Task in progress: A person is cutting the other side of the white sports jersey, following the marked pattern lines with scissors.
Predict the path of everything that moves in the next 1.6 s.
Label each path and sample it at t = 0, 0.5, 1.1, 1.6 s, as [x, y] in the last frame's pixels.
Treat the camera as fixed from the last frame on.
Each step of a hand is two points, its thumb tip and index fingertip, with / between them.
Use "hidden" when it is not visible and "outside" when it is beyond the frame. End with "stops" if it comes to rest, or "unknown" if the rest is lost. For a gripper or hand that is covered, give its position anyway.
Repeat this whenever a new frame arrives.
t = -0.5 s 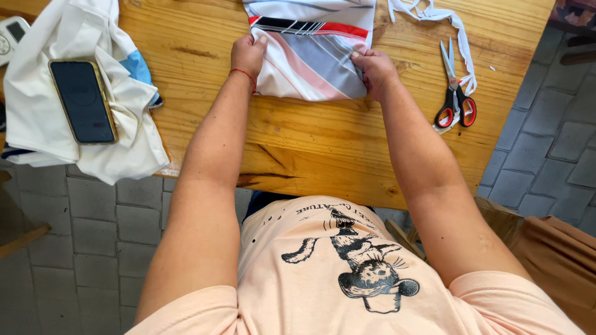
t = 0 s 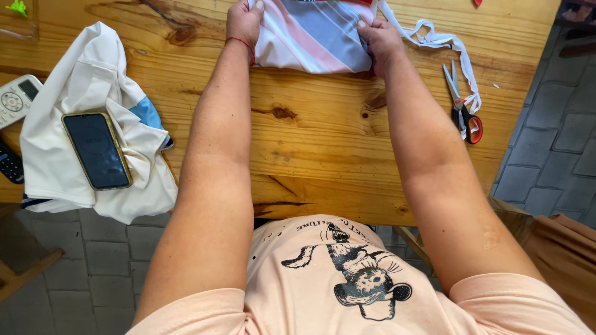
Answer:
white sports jersey with red, black and gray stripes: [312, 32] [306, 54] [311, 120] [314, 148]
right hand: [356, 26]/[359, 26] [352, 42]/[362, 48] [353, 129]/[356, 134] [358, 156]/[359, 162]

